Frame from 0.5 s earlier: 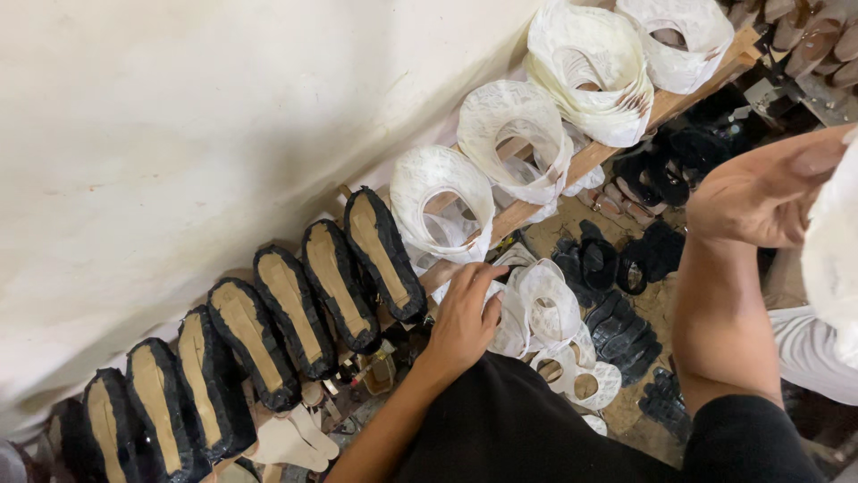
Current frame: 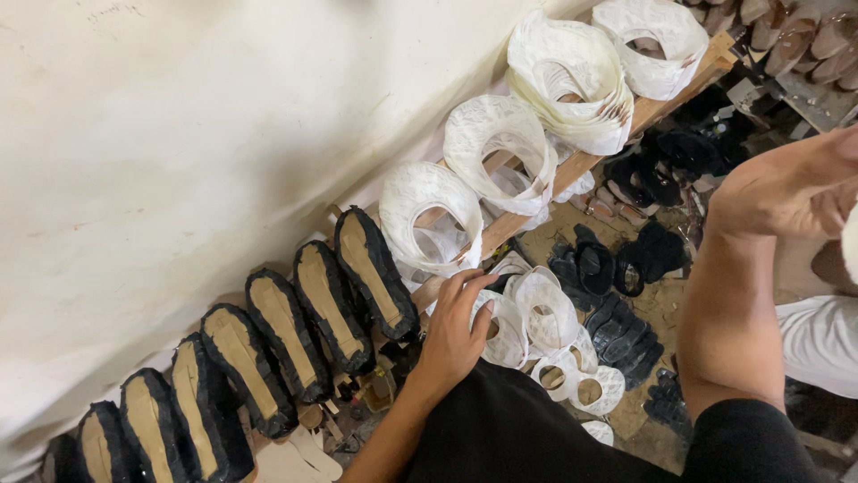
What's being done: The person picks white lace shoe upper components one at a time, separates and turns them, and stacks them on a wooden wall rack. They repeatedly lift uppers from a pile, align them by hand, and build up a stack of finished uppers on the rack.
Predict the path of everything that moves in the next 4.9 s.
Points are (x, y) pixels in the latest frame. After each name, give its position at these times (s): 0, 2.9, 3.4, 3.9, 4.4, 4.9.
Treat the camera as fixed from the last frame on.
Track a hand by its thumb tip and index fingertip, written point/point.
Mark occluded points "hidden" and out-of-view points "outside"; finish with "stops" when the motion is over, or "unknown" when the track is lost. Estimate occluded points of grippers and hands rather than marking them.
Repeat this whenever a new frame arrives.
left hand: (488, 307)/(491, 278) (527, 217)/(517, 174) (546, 203)/(553, 175) (531, 219)/(527, 171) (456, 266)/(459, 233) (490, 373)/(491, 344)

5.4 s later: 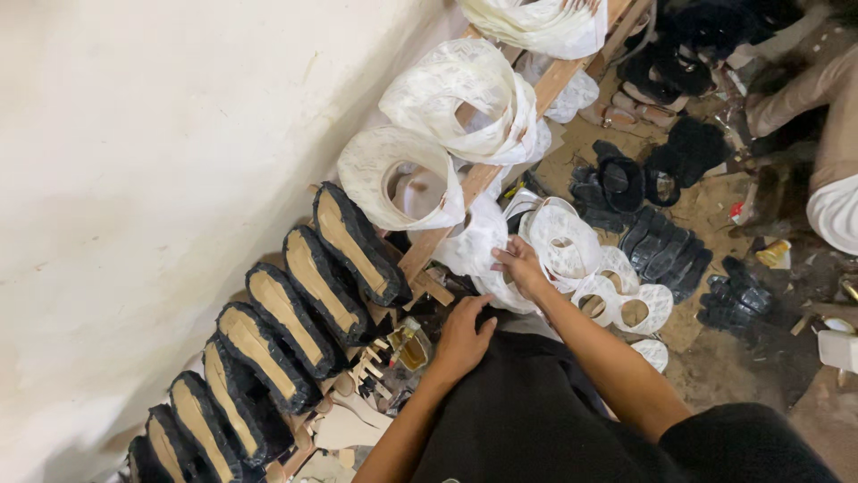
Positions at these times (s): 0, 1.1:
white lace shoe uppers: (473, 237) (563, 273)
left hand: (493, 319)/(489, 295) (509, 284)/(524, 272)
right hand: (489, 245)/(494, 237) (588, 320)/(556, 291)

